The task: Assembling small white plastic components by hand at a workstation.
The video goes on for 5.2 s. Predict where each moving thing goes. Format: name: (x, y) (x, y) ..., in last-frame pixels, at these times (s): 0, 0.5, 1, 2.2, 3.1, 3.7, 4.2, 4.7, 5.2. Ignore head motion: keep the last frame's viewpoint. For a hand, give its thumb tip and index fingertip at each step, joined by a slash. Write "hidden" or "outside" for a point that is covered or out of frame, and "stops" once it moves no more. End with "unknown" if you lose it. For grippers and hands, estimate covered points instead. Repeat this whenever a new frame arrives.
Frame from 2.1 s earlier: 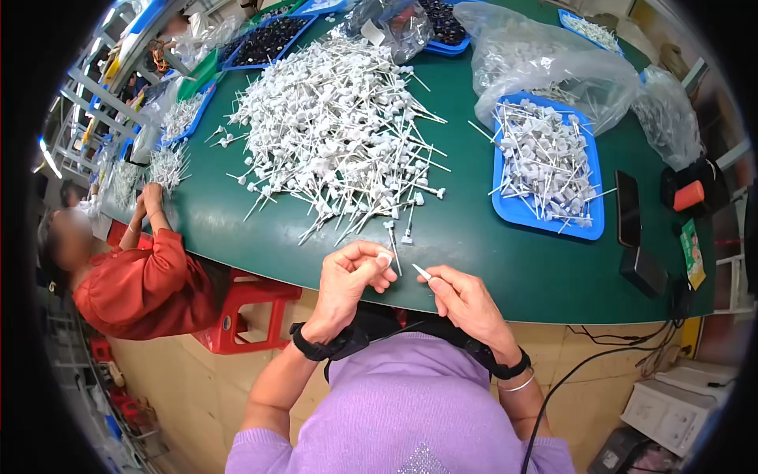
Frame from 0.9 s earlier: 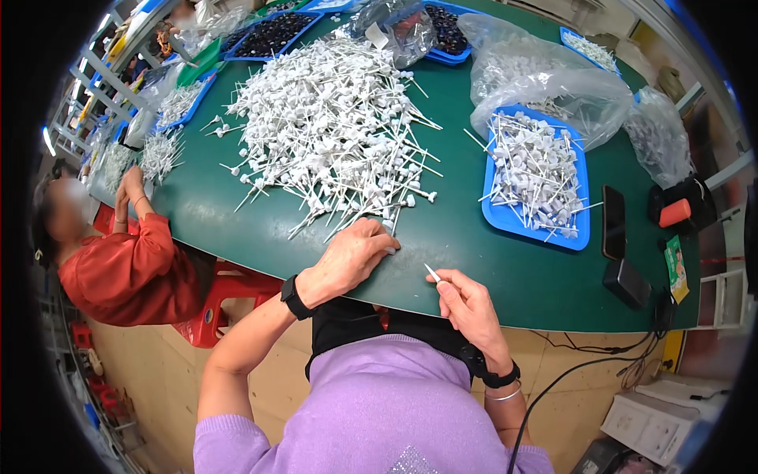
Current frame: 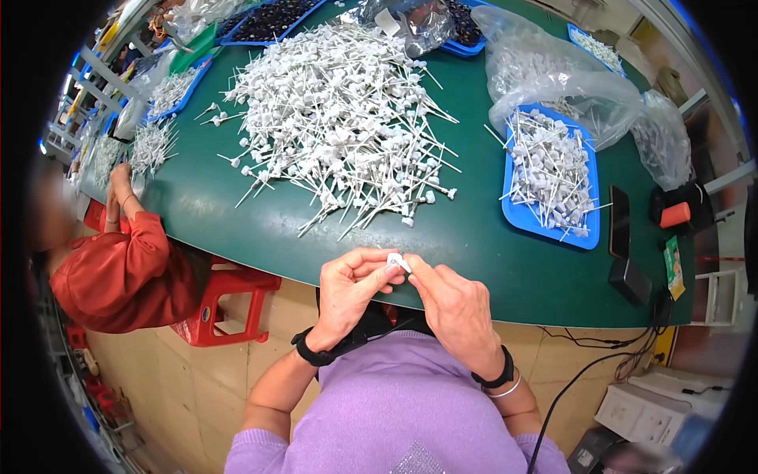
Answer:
right hand: (420, 283)/(412, 258) (419, 282)/(409, 260) (414, 277)/(408, 262) (410, 278)/(412, 261) (411, 280)/(411, 266) (411, 278)/(411, 264) (412, 274)/(407, 264) (410, 270)/(393, 287) (405, 275)/(409, 266)

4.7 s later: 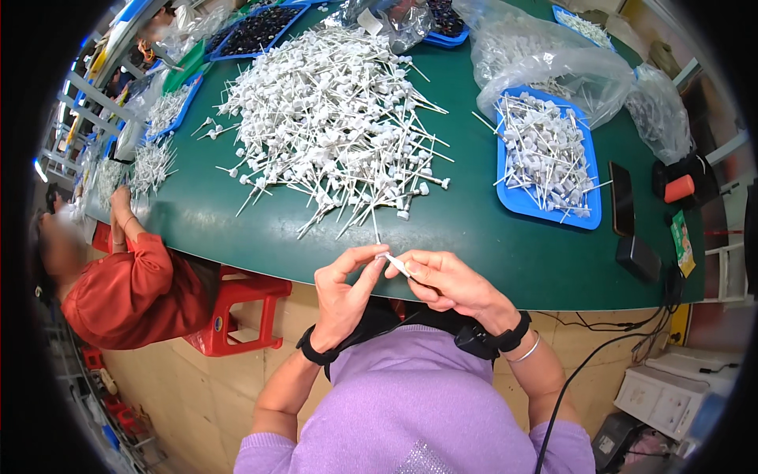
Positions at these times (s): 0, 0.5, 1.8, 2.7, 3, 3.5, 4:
white-tipped tweezers: (399, 265) (395, 256) (394, 261) (449, 256) (505, 251) (464, 253) (412, 263)
white plastic stemmed part: (381, 250) (379, 247) (379, 249) (405, 239) hidden hidden hidden
white plastic stemmed part: (404, 212) (404, 212) (404, 212) (404, 212) (405, 214) (406, 217) (390, 254)
left hand: (380, 262)/(381, 246) (379, 256)/(380, 239) (379, 255)/(381, 240) (406, 245)/(408, 230) (464, 148)/(464, 126) (400, 220)/(399, 213) (389, 262)/(392, 248)
right hand: (407, 262)/(392, 281) (403, 268)/(406, 258) (407, 276)/(405, 262) (454, 270)/(455, 254) (509, 265)/(509, 252) (470, 266)/(471, 252) (422, 274)/(421, 260)

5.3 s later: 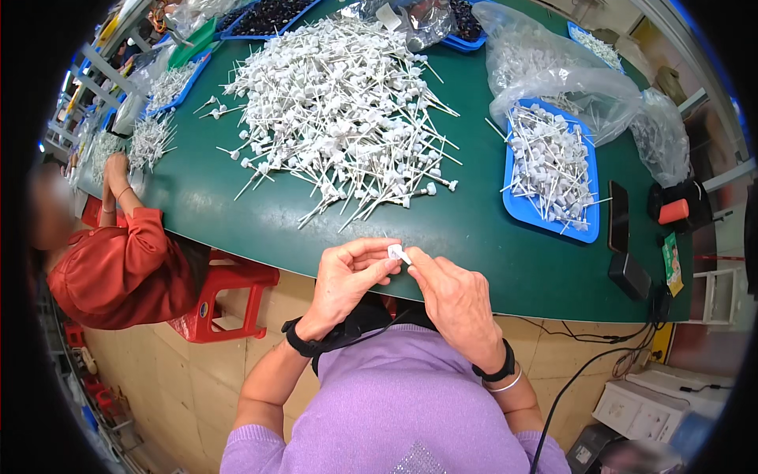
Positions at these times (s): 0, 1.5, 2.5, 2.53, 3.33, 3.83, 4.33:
white plastic stemmed part: (394, 251) (392, 252) (391, 248) (391, 248) (389, 250) (390, 250) (380, 241)
left hand: (393, 261)/(397, 242) (390, 262)/(393, 244) (389, 257)/(393, 239) (389, 258)/(393, 239) (387, 261)/(389, 238) (386, 262)/(390, 241) (378, 255)/(382, 234)
right hand: (414, 272)/(414, 257) (427, 267)/(424, 248) (414, 272)/(413, 254) (414, 271)/(413, 254) (413, 269)/(412, 255) (411, 268)/(410, 255) (403, 262)/(392, 271)

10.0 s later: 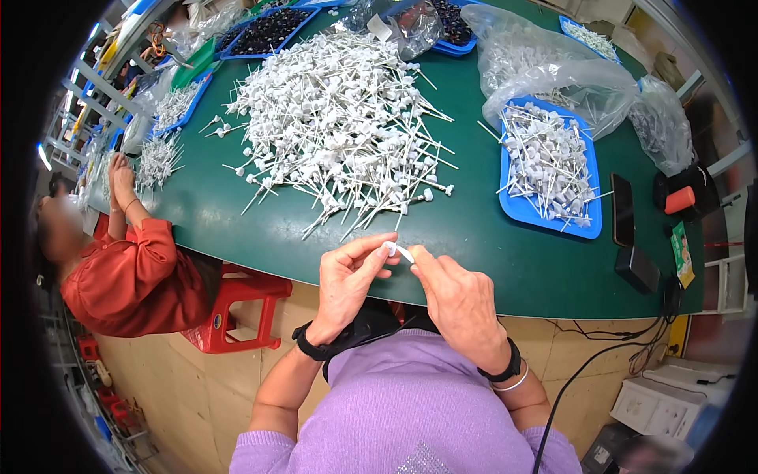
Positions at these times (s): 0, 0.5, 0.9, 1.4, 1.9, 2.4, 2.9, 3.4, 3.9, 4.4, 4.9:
white-tipped tweezers: (406, 254) (400, 255) (468, 253) (508, 253) (493, 245) (420, 249) (410, 251) stops
white plastic stemmed part: (390, 246) (388, 240) (425, 231) hidden hidden hidden hidden hidden hidden hidden hidden
white plastic stemmed part: (447, 190) (447, 190) (447, 190) (448, 189) (450, 196) (406, 241) (401, 243) stops
left hand: (384, 250)/(392, 234) (387, 257)/(391, 239) (426, 237)/(433, 221) (431, 191)/(437, 178) (440, 208)/(447, 195) (402, 253)/(412, 235) (395, 253)/(402, 232) stops
right hand: (416, 271)/(416, 253) (416, 276)/(413, 254) (472, 269)/(474, 250) (510, 267)/(514, 249) (493, 260)/(498, 238) (426, 266)/(426, 243) (417, 267)/(416, 242) (423, 266)/(417, 241) (420, 267)/(415, 241) (416, 264)/(413, 241) (417, 264)/(414, 247)

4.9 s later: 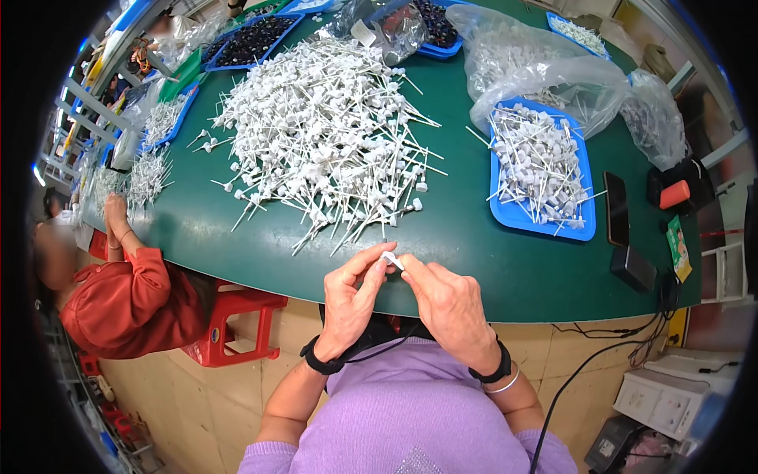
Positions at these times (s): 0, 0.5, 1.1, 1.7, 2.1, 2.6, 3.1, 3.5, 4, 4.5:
white-tipped tweezers: (398, 263) (395, 266) (400, 262) (400, 255) (400, 261) (400, 263) (402, 261) (396, 261) (412, 260) (517, 259)
left hand: (384, 264)/(390, 245) (379, 263)/(382, 245) (380, 255)/(382, 243) (388, 258)/(382, 237) (383, 257)/(382, 240) (385, 259)/(384, 241) (380, 254)/(380, 242) (380, 255)/(379, 242) (397, 260)/(397, 247) (446, 172)/(446, 160)
right hand: (407, 277)/(404, 260) (401, 271)/(388, 275) (405, 275)/(403, 254) (406, 271)/(407, 250) (405, 270)/(400, 254) (406, 268)/(389, 271) (408, 274)/(407, 259) (403, 275)/(403, 260) (422, 275)/(421, 263) (516, 270)/(513, 256)

